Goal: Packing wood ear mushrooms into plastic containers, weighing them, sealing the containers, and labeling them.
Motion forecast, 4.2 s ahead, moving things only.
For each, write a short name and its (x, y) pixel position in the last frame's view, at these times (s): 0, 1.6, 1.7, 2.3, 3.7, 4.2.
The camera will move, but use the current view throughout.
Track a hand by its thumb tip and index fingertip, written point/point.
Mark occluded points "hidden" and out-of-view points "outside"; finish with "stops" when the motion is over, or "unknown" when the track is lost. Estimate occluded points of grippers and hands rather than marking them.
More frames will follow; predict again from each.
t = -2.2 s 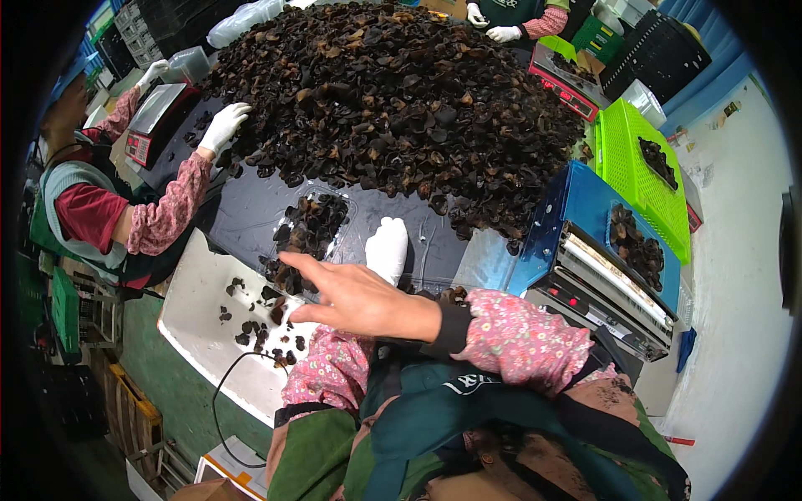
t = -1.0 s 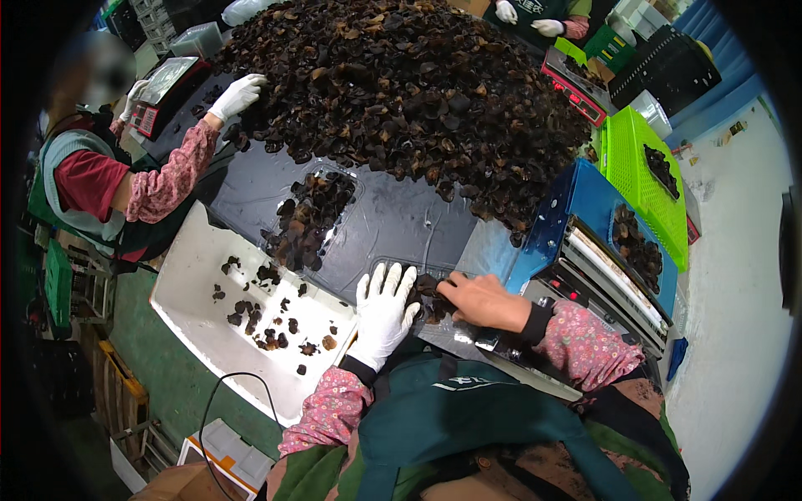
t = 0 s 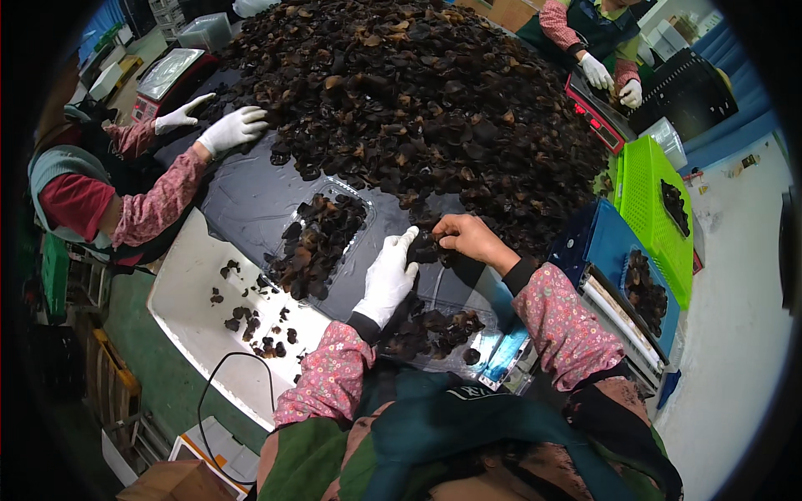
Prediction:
handful of wood ear mushrooms: (426, 247) (412, 276) (407, 279) (401, 317) hidden hidden
left hand: (414, 266)/(413, 229) (409, 269)/(402, 258) (406, 269)/(397, 259) (394, 323)/(391, 298) (296, 355)/(300, 352) (359, 326)/(357, 312)
right hand: (442, 244)/(435, 234) (440, 250)/(443, 241) (437, 248)/(440, 238) (418, 234)/(406, 222) (407, 310)/(398, 310) (486, 326)/(475, 315)

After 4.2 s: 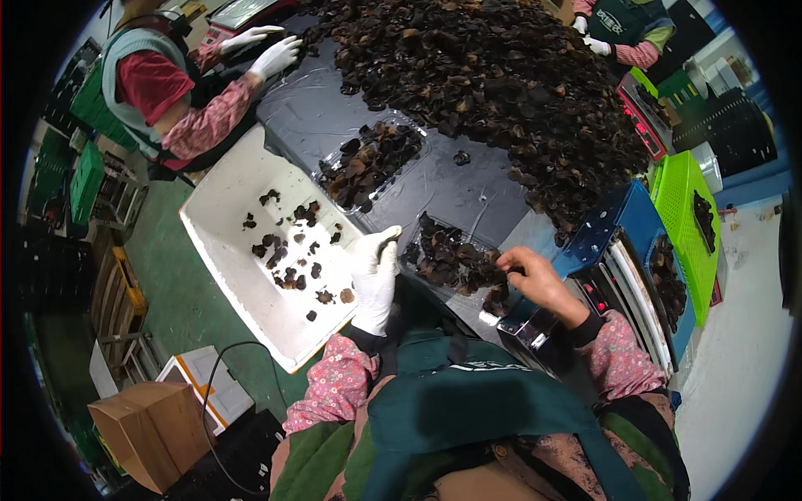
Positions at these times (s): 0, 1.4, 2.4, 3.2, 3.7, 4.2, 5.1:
left hand: (391, 245)/(393, 230) (446, 271)/(428, 225) (426, 260)/(414, 220) (366, 278)/(367, 263) (385, 239)/(388, 223) (414, 264)/(405, 225) (433, 285)/(417, 219)
right hand: (512, 275)/(503, 262) (499, 285)/(475, 236) (500, 272)/(507, 260) (460, 169)/(464, 162) (513, 181)/(511, 175) (498, 252)/(497, 233) (469, 240)/(454, 227)

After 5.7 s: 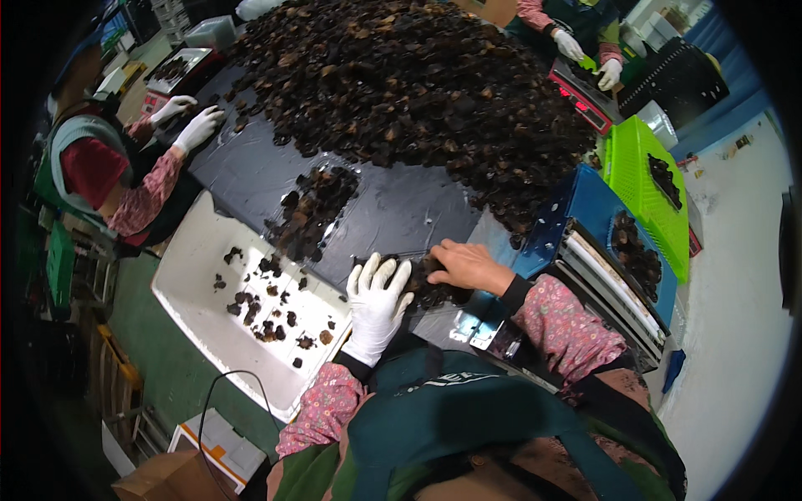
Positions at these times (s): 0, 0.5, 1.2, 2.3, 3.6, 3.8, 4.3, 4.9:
left hand: (408, 296)/(407, 263) (390, 286)/(389, 262) (374, 275)/(375, 260) (412, 300)/(420, 292) (406, 320)/(407, 315) (405, 324)/(410, 323) (408, 324)/(413, 321) (366, 325)/(385, 322)
right hand: (432, 278)/(440, 257) (476, 203)/(474, 196) (487, 203)/(491, 201) (431, 305)/(424, 286) (416, 320)/(409, 304) (418, 322)/(410, 304) (422, 317)/(412, 299) (451, 287)/(447, 278)

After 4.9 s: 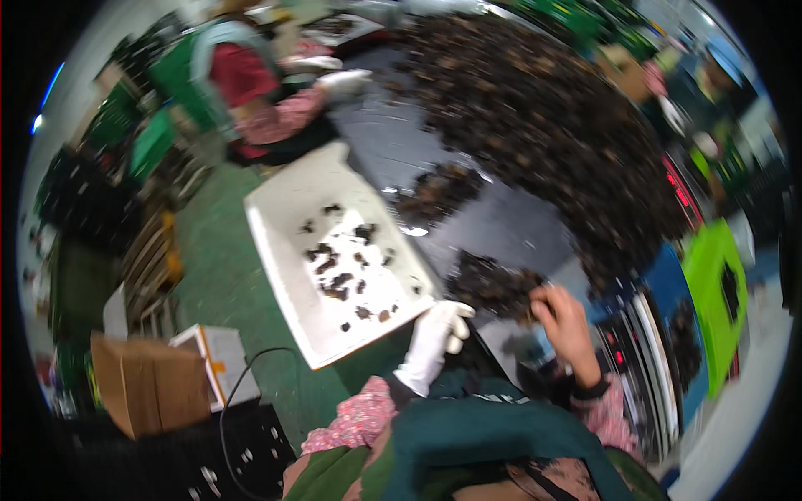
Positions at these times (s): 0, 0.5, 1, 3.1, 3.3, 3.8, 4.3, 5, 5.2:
clear plastic tray of mushrooms: (494, 284) (494, 284) (494, 284) (494, 284) (494, 284) (494, 284) (498, 294) (458, 211) (412, 167)
left hand: (452, 309)/(468, 314) (514, 270)/(518, 258) (511, 287)/(516, 269) (530, 337)/(532, 321) (527, 344)/(538, 313) (422, 271)/(426, 265) (450, 287)/(443, 279) (393, 229)/(388, 225) (353, 192)/(349, 189)
right hand: (539, 305)/(539, 298) (553, 288)/(559, 280) (563, 294)/(566, 289) (533, 335)/(531, 331) (530, 342)/(532, 334) (572, 289)/(574, 283) (552, 299)/(555, 289) (521, 208)/(518, 184) (469, 152)/(469, 138)

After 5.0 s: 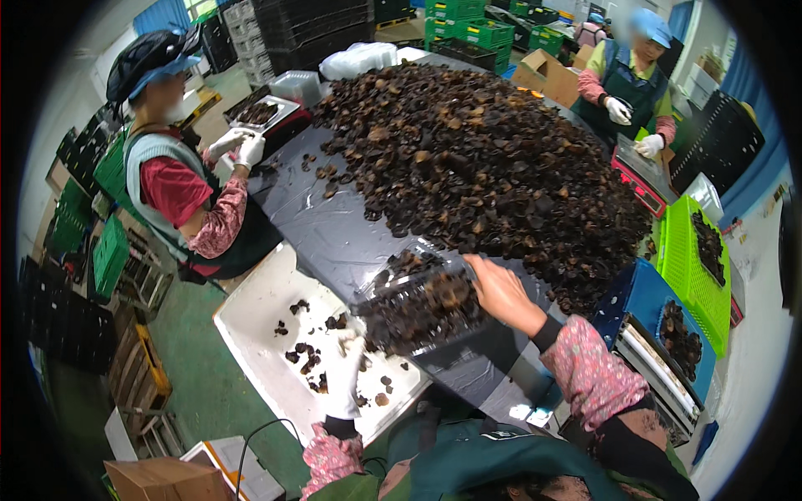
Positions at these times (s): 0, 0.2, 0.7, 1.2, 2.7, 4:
clear plastic tray of mushrooms: (420, 309) (364, 275) (339, 255) stops
clear plastic tray of mushrooms: (403, 267) (403, 267) (403, 267) (402, 297) (472, 343) (472, 343)
left hand: (362, 340)/(357, 336) (314, 310)/(310, 307) (301, 291)/(300, 290) (371, 334)/(371, 332) (464, 331)/(457, 310) (648, 318)/(643, 313)
right hand: (481, 282)/(473, 259) (415, 239)/(412, 223) (387, 230)/(387, 225) (442, 254)/(446, 251) (658, 399)/(655, 393) (687, 362)/(691, 358)

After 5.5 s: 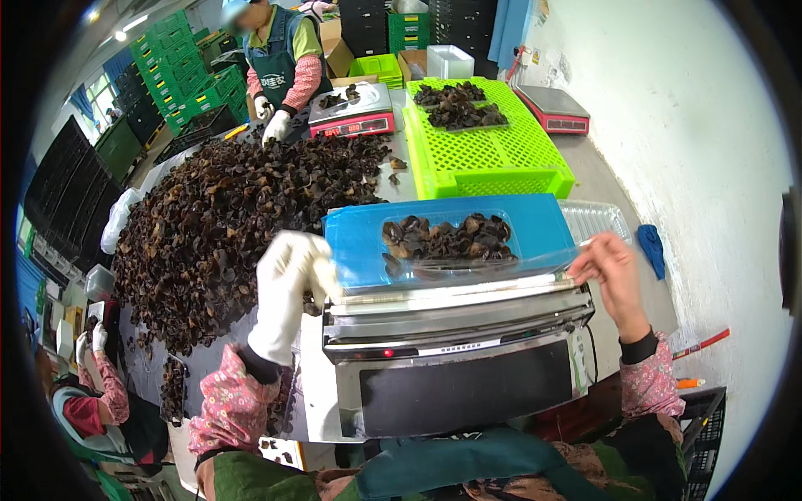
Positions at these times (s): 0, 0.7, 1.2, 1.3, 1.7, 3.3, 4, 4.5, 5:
clear plastic tray of mushrooms: (449, 242) (454, 242) (449, 245) (455, 249) (456, 380) (436, 492) (694, 496) outside outside
clear plastic wrap film: (454, 271) (447, 249) (450, 252) (455, 256) (459, 372) (432, 488) (692, 496) outside outside
left hand: (304, 241)/(320, 249) (378, 222)/(385, 229) (380, 233)/(381, 253) (378, 237)/(382, 256) (382, 365)/(389, 378) (422, 480)/(432, 475) (568, 469)/(566, 471) (591, 468)/(587, 472) (584, 460)/(585, 464)
right hand: (587, 248)/(578, 254) (503, 189)/(498, 203) (521, 216)/(514, 244) (528, 217)/(518, 246) (533, 351)/(528, 375) (472, 488)/(494, 474) unknown

